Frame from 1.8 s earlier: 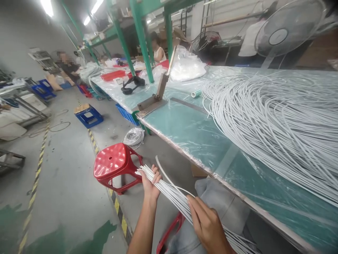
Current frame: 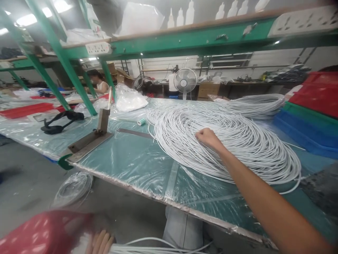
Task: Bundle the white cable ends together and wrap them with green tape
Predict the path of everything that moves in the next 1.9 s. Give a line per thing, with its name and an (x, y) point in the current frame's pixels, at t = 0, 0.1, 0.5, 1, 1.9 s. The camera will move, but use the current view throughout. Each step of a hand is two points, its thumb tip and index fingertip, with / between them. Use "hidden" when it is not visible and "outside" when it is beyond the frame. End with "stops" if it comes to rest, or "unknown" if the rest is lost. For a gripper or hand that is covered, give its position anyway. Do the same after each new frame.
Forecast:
bundle of white cables: hidden (143, 253) outside outside outside
single white cable: hidden (157, 237) (154, 241) (147, 238) hidden
single white cable: (198, 134) (195, 136) (198, 138) outside (164, 245)
right hand: (193, 134)/(199, 139) (192, 137)/(197, 140) (199, 141)/(196, 141) outside (164, 253)/(155, 248)

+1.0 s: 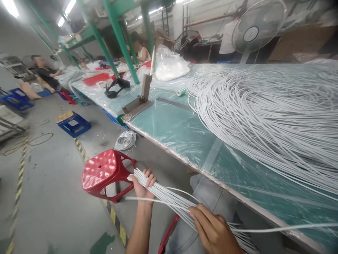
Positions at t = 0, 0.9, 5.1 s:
bundle of white cables: (169, 199) (177, 202) (174, 201)
single white cable: (198, 212) (195, 202) hidden
left hand: (132, 174)/(144, 175) (140, 175)/(151, 174) (157, 177)/(159, 181)
right hand: (199, 217)/(188, 215) (199, 209)/(192, 201) (182, 220)/(180, 216)

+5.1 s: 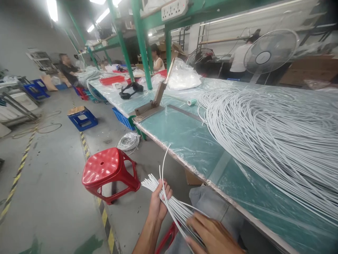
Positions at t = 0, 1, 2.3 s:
bundle of white cables: (177, 208) (159, 198) (170, 205)
right hand: (185, 229)/(183, 225) (167, 193)/(166, 199) (176, 218)/(176, 223)

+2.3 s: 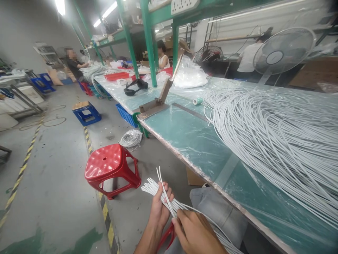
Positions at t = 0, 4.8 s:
bundle of white cables: (173, 205) (184, 217)
left hand: (162, 182)/(165, 185) (156, 194)/(170, 198)
right hand: (179, 219)/(178, 224) (208, 243)/(205, 243)

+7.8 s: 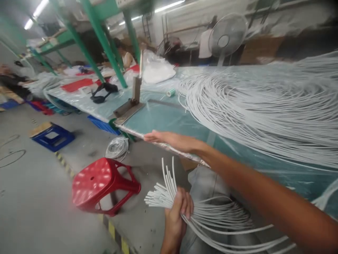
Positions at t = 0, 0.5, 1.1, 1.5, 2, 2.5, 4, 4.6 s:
bundle of white cables: (201, 213) (203, 216) (188, 204) (193, 204) (193, 204) (194, 205) (187, 201) (192, 208)
left hand: (180, 192)/(183, 207) (184, 192)/(185, 204) (175, 181)/(179, 195) (173, 183)/(180, 194) (171, 197)/(181, 192) (175, 184)/(180, 195) (173, 194)/(181, 194) (181, 184)/(184, 195)

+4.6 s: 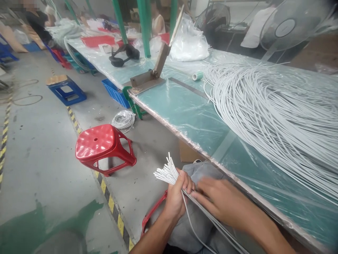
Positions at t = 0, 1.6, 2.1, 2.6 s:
bundle of white cables: (187, 195) (179, 185) (202, 213) hidden
left hand: (182, 171)/(182, 181) (191, 178)/(193, 178) (195, 183)/(197, 178) unknown
right hand: (195, 191)/(199, 195) (176, 183)/(168, 169) (177, 185)/(164, 170) (165, 179)/(159, 163)

